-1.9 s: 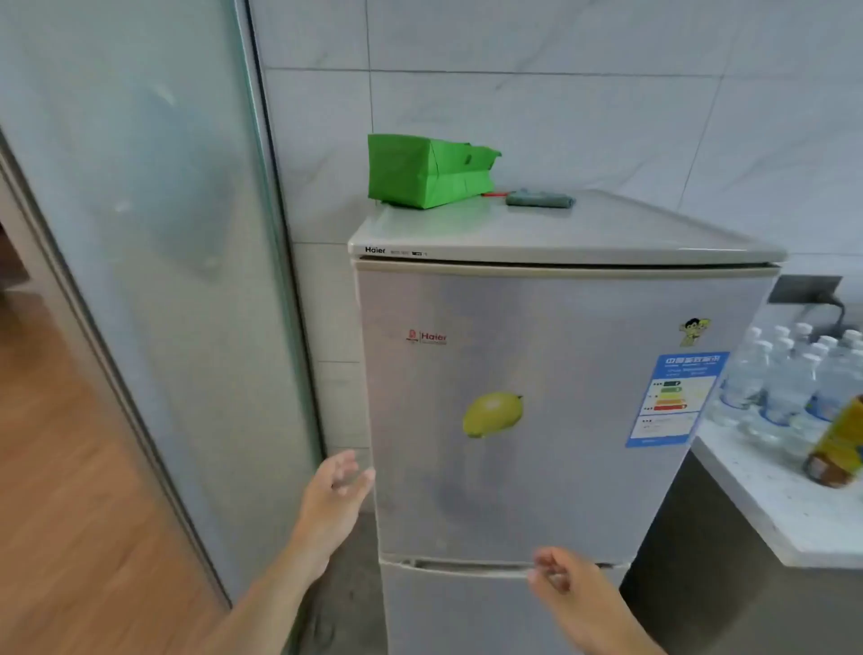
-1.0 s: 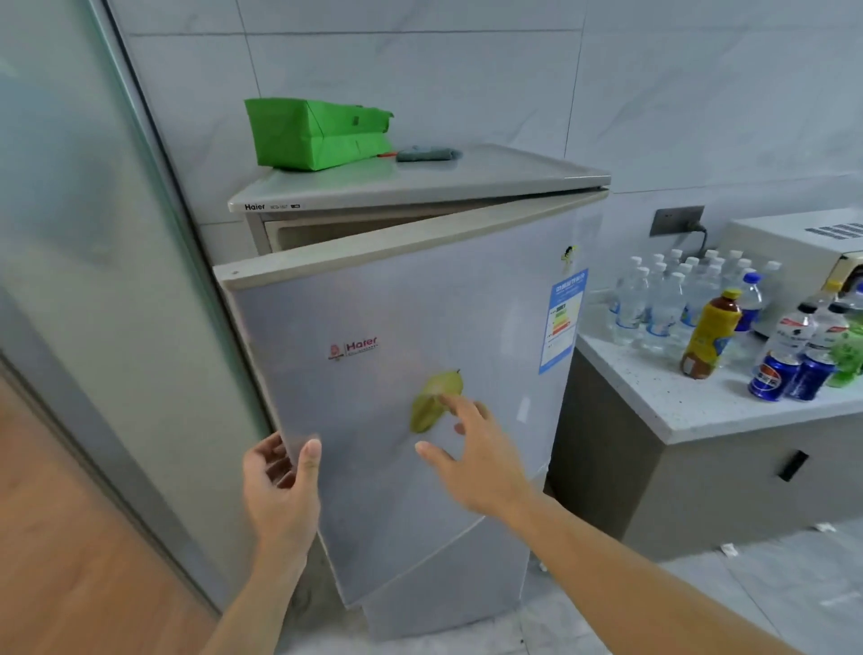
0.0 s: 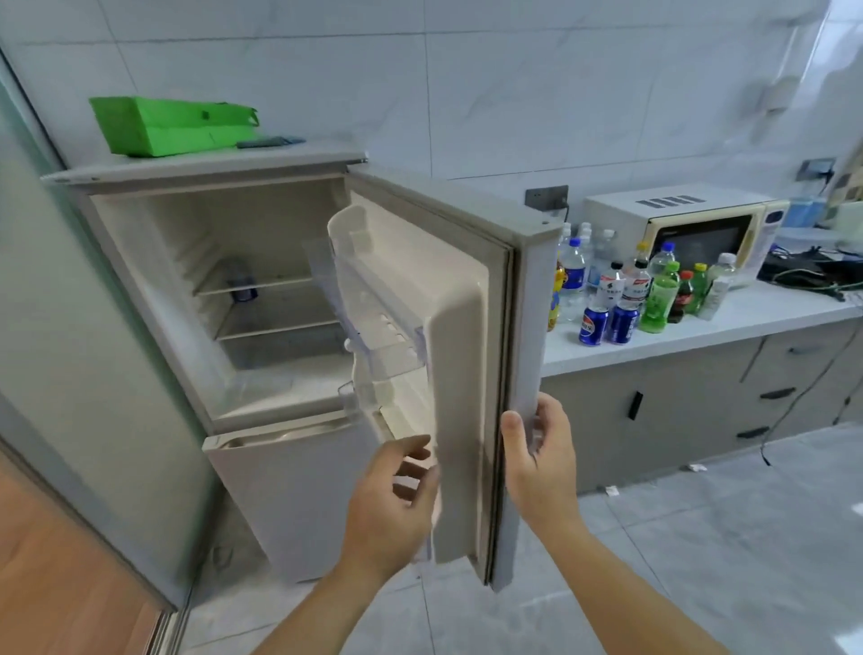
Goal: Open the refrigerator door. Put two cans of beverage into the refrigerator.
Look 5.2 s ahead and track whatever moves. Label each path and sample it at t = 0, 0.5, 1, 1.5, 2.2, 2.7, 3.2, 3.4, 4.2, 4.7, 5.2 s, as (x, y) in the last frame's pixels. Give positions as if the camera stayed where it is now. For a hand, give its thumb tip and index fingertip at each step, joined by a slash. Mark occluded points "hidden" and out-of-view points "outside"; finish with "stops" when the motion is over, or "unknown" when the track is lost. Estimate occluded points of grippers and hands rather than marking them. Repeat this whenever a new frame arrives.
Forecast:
silver upper refrigerator door: (445, 365) (491, 310) (481, 293) (447, 285) (439, 327) stops
blue Pepsi can: (592, 325) (592, 325) (592, 325) (592, 325) (592, 325) (595, 323) (594, 329) (609, 335) (639, 542) (469, 609) (288, 476)
blue Pepsi can: (620, 324) (620, 324) (620, 324) (620, 324) (620, 324) (623, 321) (622, 322) (629, 324) (656, 467) (502, 507) (351, 411)
left hand: (434, 470)/(432, 444) (505, 403)/(504, 383) (568, 371)/(562, 356) (587, 353)/(578, 341) (645, 341)/(638, 324) (619, 323)/(578, 310) (620, 327)/(594, 317) (636, 330)/(608, 321) (677, 510)/(618, 528) (501, 573)/(463, 591) (317, 453)/(267, 456)
right hand: (509, 415)/(513, 404) (639, 308)/(615, 319) (623, 265)/(614, 284) (608, 249)/(594, 266) (650, 316)/(649, 315) (632, 320)/(636, 310) (622, 326)/(626, 311) (629, 328)/(629, 314) (667, 487)/(642, 451) (510, 534)/(484, 484) (345, 433)/(340, 396)

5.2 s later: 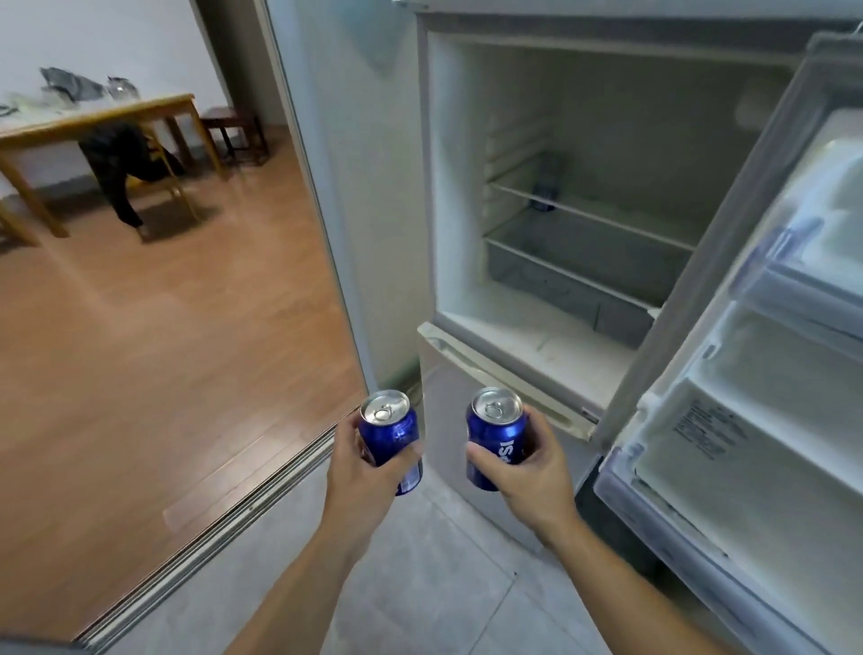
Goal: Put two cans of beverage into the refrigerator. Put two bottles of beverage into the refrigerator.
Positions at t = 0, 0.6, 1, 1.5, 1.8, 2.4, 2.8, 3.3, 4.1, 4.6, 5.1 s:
blue Pepsi can: (391, 440) (441, 274) (478, 243) (483, 235) (490, 234) (495, 229) (502, 219) (517, 212) stops
blue Pepsi can: (495, 438) (509, 277) (520, 226) (525, 208) (528, 196) (529, 193) (513, 172) (513, 172) hidden hidden hidden
left hand: (422, 450)/(380, 410) (448, 271)/(433, 246) (484, 245)/(473, 223) (490, 234)/(475, 216) (497, 234)/(480, 218) (503, 231)/(488, 214) (510, 225)/(500, 206) (513, 205)/(514, 194) (463, 237)/(471, 231) (436, 279)/(443, 279) (443, 409)/(448, 401)
right hand: (467, 455)/(497, 409) (492, 283)/(527, 275) (502, 224)/(532, 225) (515, 212)/(530, 211) (526, 212)/(526, 213) (533, 224)/(528, 220) (501, 219)/(496, 201) (522, 241)/(515, 214) (513, 219)/(524, 211) (505, 281)/(515, 275) (530, 461)/(540, 470)

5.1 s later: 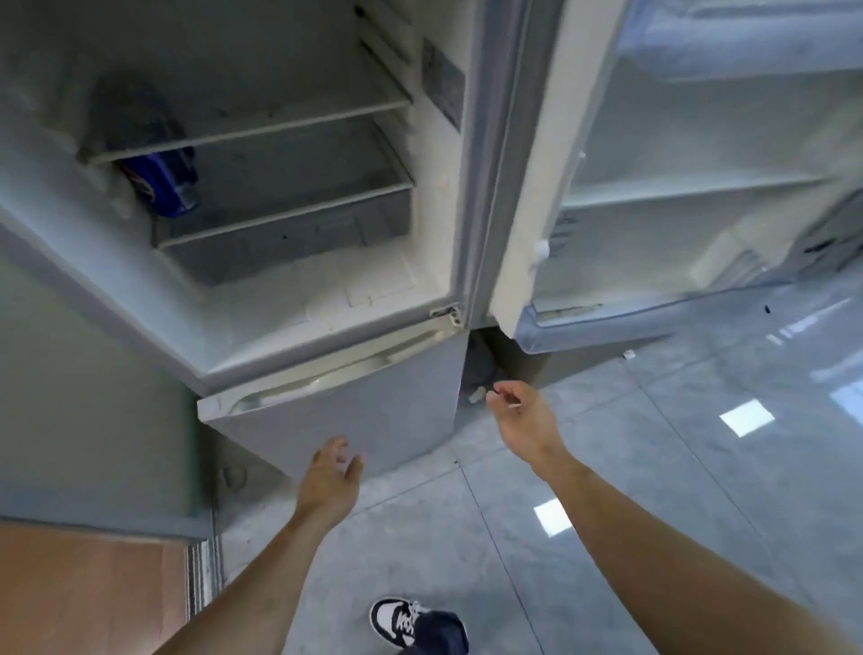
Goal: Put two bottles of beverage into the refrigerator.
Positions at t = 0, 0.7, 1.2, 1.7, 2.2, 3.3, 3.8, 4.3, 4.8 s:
left hand: (357, 454)/(345, 442) (456, 643)/(438, 625) (642, 542)/(628, 533) (727, 519)/(715, 521) (723, 421)/(722, 432) (843, 218)/(845, 220) (816, 121)/(800, 110) (803, 98)/(796, 74) (793, 103)/(774, 98)
right hand: (490, 396)/(495, 392) outside outside outside outside outside/(859, 223) outside (852, 104)/(853, 76) (817, 100)/(804, 76)

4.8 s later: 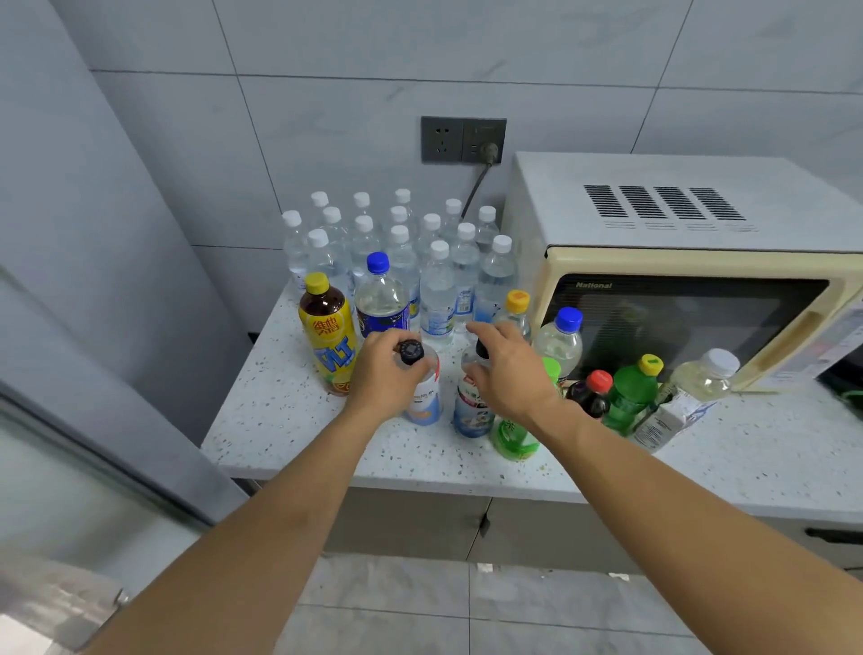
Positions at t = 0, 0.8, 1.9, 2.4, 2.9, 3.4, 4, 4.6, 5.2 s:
black-capped bottle with light blue and orange label: (419, 384) (383, 416) (314, 604) outside outside outside outside outside outside
black-capped bottle with dark blue and white label: (475, 392) (446, 419) (431, 542) outside outside outside outside outside (1, 358)
left hand: (431, 355)/(417, 339) (389, 389)/(377, 366) (344, 650)/(319, 615) outside outside outside outside outside outside
right hand: (469, 362)/(471, 324) (419, 397)/(445, 362) (406, 596)/(431, 542) outside outside outside outside outside outside

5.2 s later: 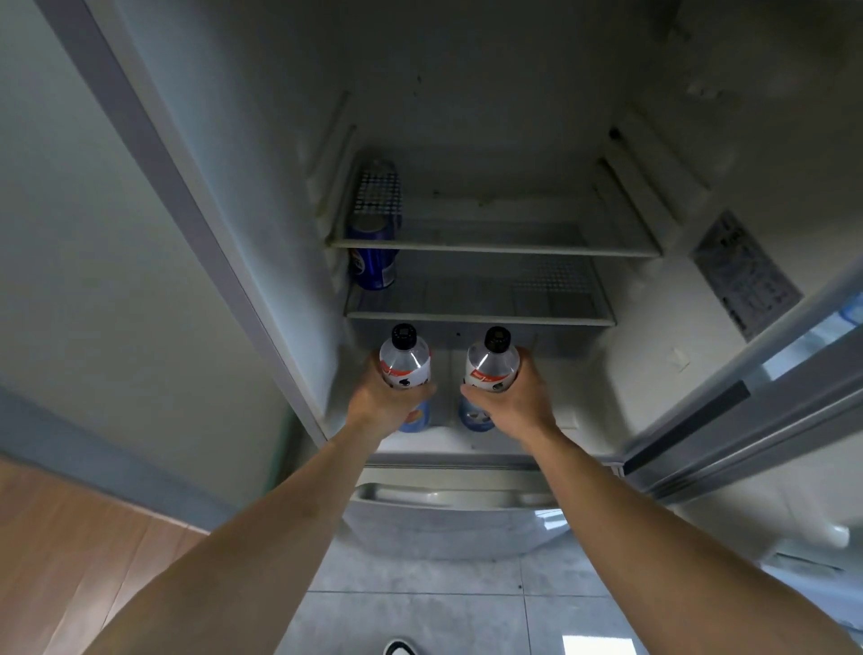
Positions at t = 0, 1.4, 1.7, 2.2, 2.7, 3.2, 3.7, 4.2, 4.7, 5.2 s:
black-capped bottle with light blue and orange label: (407, 377) (393, 459) (411, 413) (419, 293) (416, 271) (416, 244) (417, 239) (413, 240) (413, 240) hidden
black-capped bottle with dark blue and white label: (488, 378) (520, 456) (512, 419) (475, 296) (459, 274) (456, 245) (457, 239) (454, 242) (454, 242) hidden
left hand: (438, 388)/(404, 360) (392, 470)/(397, 489) (416, 433)/(428, 445) (439, 306)/(423, 304) (418, 330)/(420, 297) (411, 303)/(433, 271) (410, 295)/(420, 271) (426, 310)/(418, 265) (570, 499)/(587, 472) outside
right hand: (461, 388)/(496, 350) (516, 463)/(509, 479) (511, 419)/(498, 439) (460, 310)/(484, 306) (450, 322)/(469, 292) (461, 286)/(474, 262) (469, 285)/(465, 266) (456, 310)/(462, 277) (629, 553)/(631, 531) outside

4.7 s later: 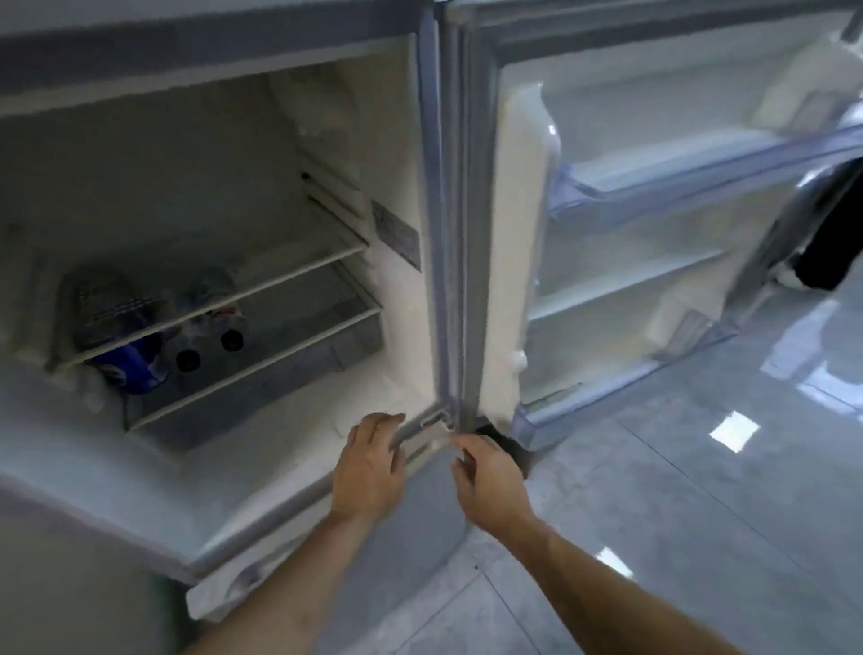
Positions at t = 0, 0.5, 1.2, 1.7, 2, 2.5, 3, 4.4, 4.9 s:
yellow iced tea bottle: hidden hidden hidden hidden (579, 259) (579, 259) (579, 259) (557, 239) (607, 249)
large clear bottle with blue cap and dark blue label: hidden hidden hidden hidden hidden (632, 196) (632, 196) (611, 189) (671, 194)
left hand: (398, 450)/(400, 423) outside (584, 595)/(576, 597) (717, 514)/(708, 521) (745, 487)/(744, 497) (740, 430)/(733, 440) (750, 366)/(746, 368) (614, 192)/(578, 189) (672, 198)/(643, 186)
right hand: (454, 459)/(451, 444) outside outside outside outside outside outside (620, 188)/(602, 163) (680, 194)/(662, 165)

